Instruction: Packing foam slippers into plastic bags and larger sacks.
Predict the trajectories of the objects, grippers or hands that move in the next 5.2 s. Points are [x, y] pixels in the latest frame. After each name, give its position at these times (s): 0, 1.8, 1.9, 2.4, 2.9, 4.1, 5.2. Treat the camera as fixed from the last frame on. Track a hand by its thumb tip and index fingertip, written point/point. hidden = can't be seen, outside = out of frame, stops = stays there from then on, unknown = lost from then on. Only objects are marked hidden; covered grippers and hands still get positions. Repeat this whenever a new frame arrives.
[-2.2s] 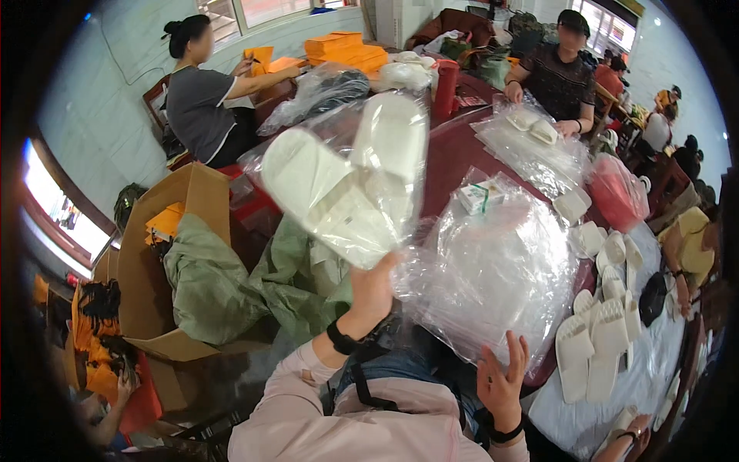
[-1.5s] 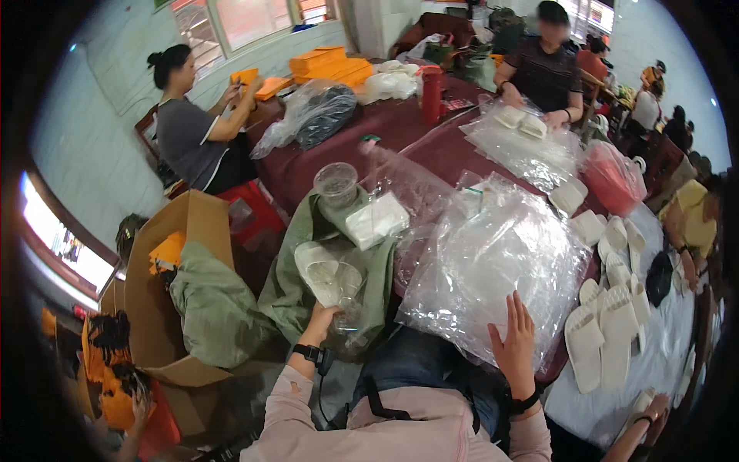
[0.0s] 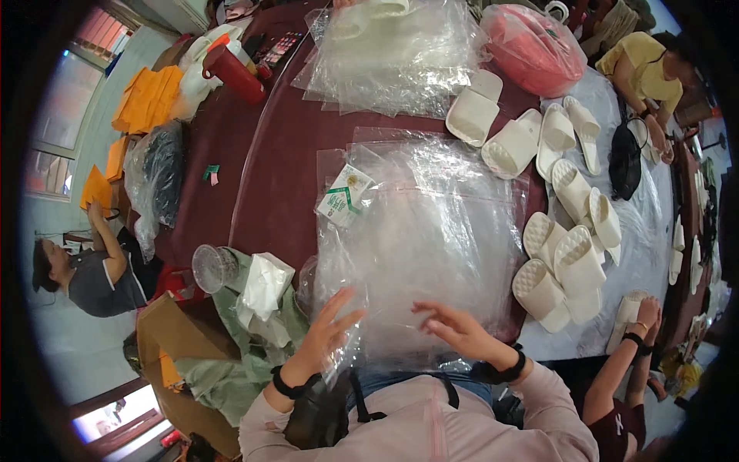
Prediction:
wooden stool: hidden [428, 394] [423, 392] [398, 375] [425, 359] [489, 376] [489, 376]
bundle of green and white labels: [344, 194] [344, 194] [344, 194] [344, 194] [344, 194] [344, 194] [375, 141]
left hand: [350, 333]/[364, 314] [397, 272]/[431, 231] [393, 269]/[426, 227] [385, 276]/[417, 227] [398, 289]/[419, 243] [377, 229]/[340, 194] [370, 162]/[363, 128]
right hand: [426, 330]/[415, 308] [456, 377]/[452, 376] [450, 385]/[444, 385] [436, 393]/[420, 386] [469, 359]/[456, 362] [474, 249]/[507, 229] [467, 204]/[490, 204]

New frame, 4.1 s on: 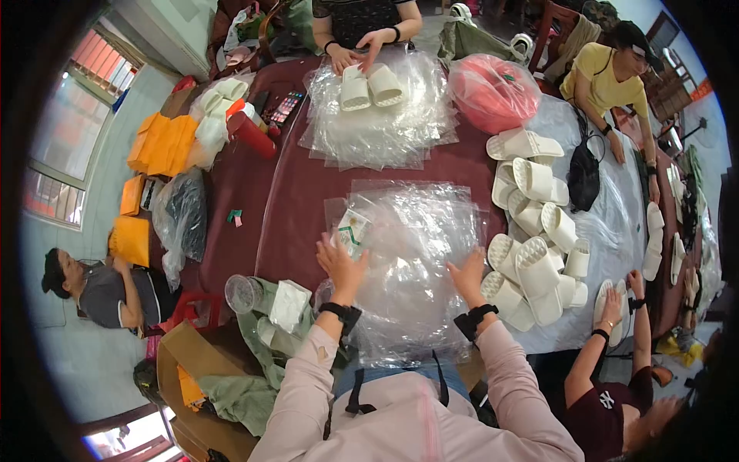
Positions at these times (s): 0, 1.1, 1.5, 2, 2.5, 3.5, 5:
pair of white foam slippers: [538, 277] [538, 277] [538, 277] [531, 274] [536, 257] [474, 276] [441, 267]
bundle of green and white labels: [351, 230] [362, 188] [374, 196] stops
left hand: [368, 255]/[338, 231] [359, 204]/[352, 178] [364, 217]/[363, 188] [377, 298]/[390, 272] [383, 302]/[386, 273] [399, 285]/[404, 266] [375, 310]/[387, 287]
right hand: [448, 265]/[474, 245] [439, 230]/[458, 227] [447, 261]/[474, 245] [525, 277]/[536, 285] [546, 241]/[560, 238] [488, 257]/[471, 255] [457, 271]/[455, 260]

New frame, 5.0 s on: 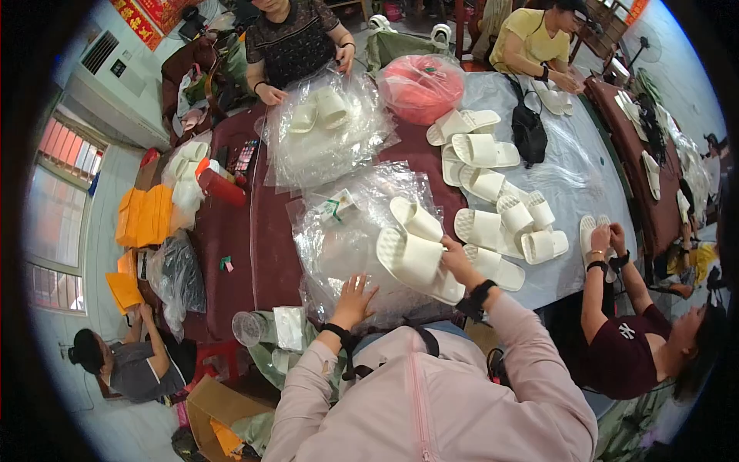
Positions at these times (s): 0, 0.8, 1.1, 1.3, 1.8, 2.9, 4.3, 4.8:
pair of white foam slippers: [418, 252] [417, 306] [422, 287] [419, 283] [408, 261] [399, 243] [432, 223] [414, 237]
clear plastic bag: hidden [370, 246] [369, 245] [369, 243] [380, 242] [378, 242] [414, 213] [410, 227]
bundle of green and white labels: [337, 207] [337, 207] [337, 207] [337, 207] [337, 207] [337, 207] [307, 196] [370, 234]
left hand: [373, 310]/[378, 286] [360, 281]/[373, 266] [364, 276]/[376, 259] [362, 274]/[374, 254] [362, 252]/[358, 228] [386, 261]/[393, 239] [317, 210]/[298, 203] [372, 245]/[370, 227]
right hand: [434, 252]/[430, 243] [426, 296]/[418, 291] [428, 284]/[427, 280] [430, 277]/[429, 275] [401, 274]/[406, 271] [391, 254]/[395, 249] [446, 232]/[441, 231] [439, 233]/[430, 229]

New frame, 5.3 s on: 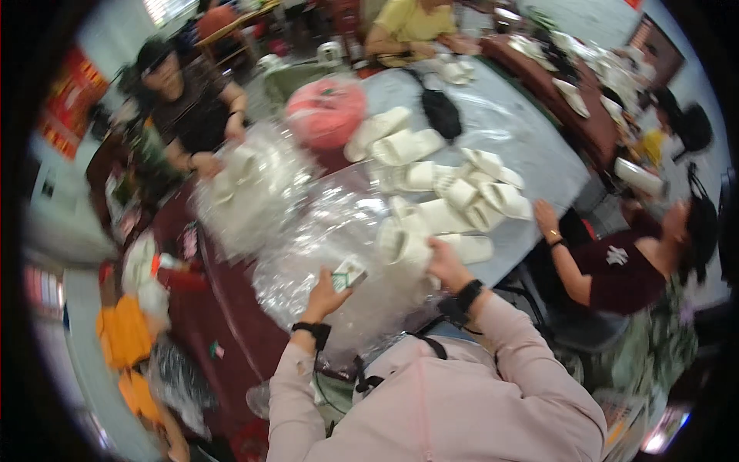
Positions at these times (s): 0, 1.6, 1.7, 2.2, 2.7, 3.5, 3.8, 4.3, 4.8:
pair of white foam slippers: [410, 245] [389, 252] [380, 252] [366, 265] [376, 246] [368, 262] [339, 285] [313, 379] [338, 413]
clear plastic bag: [395, 240] [380, 248] [374, 248] [362, 262] [375, 250] [367, 260] [336, 289] [309, 378] [339, 413]
bundle of green and white labels: [348, 275] [295, 259] stops
green woven sack: [293, 419] [293, 419] [293, 419] [293, 419] [293, 419] [293, 419] [293, 419] [293, 419] outside
left hand: [349, 290]/[329, 271] [352, 273]/[369, 273] [352, 276]/[373, 279] [342, 283]/[353, 281] [332, 265]/[340, 260] [414, 313]/[380, 288] [418, 326]/[373, 305] [335, 422]/[328, 423] [343, 431]/[341, 431]
right hand: [420, 259]/[420, 246] [395, 253]/[389, 246] [384, 246]/[383, 242] [362, 270]/[362, 251] [418, 280]/[411, 264] [418, 305]/[383, 271] [396, 306]/[363, 277] [341, 358]/[321, 338] [357, 400]/[338, 399]

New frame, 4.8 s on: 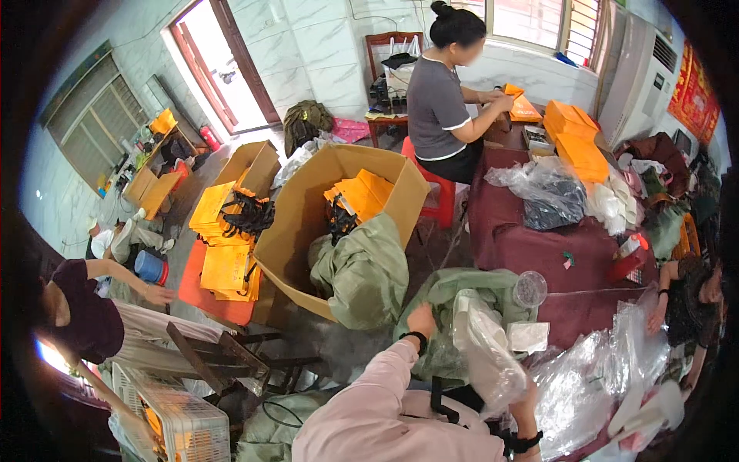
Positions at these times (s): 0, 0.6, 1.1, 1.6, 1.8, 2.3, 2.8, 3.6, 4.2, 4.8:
pair of white foam slippers: [487, 350] [457, 323] [442, 315] [470, 321] stops
clear plastic bag: [490, 352] [458, 328] [444, 319] [468, 323] stops
green woven sack: [462, 323] [455, 316] [444, 314] [449, 309] [462, 309] [499, 332] stops
left hand: [428, 316]/[426, 312] [386, 306]/[395, 290] [380, 294]/[379, 291] [405, 283]/[403, 280] [435, 280]/[433, 271] [543, 352]/[560, 340] [520, 394]/[541, 381] [519, 393]/[538, 380] [515, 388]/[534, 376] unknown
right hand: [506, 384]/[512, 366] [472, 346]/[458, 334] [464, 337]/[453, 327] [497, 393]/[500, 377] [506, 414]/[517, 400] [522, 429]/[546, 421] [501, 431]/[512, 418] [505, 433]/[513, 421] unknown

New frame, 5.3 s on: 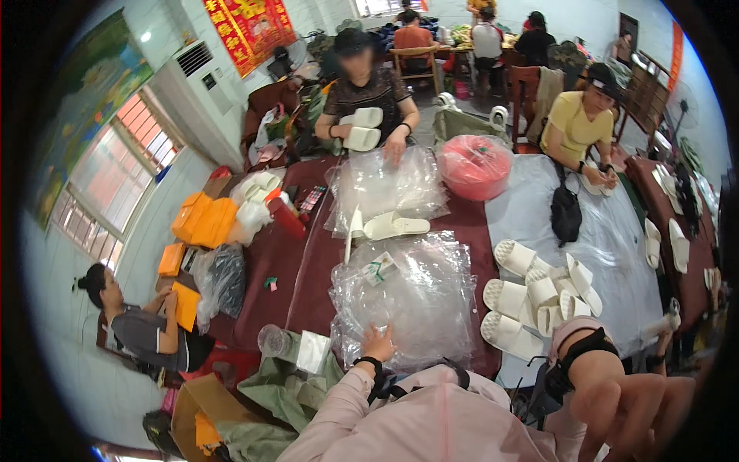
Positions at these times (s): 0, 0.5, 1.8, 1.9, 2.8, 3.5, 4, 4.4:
bundle of green and white labels: [379, 269] [379, 269] [379, 266] [381, 265] [367, 252] stops
white foam slipper: [578, 318] [578, 318] [578, 318] [578, 318] [578, 318] [578, 318] [574, 319] [565, 303]
left hand: [396, 348]/[389, 325] [400, 346]/[393, 323] [384, 287]/[369, 266] [386, 283]/[372, 262] [376, 265]/[369, 251] [401, 341]/[413, 315] [399, 343]/[408, 318] [394, 347]/[403, 321]

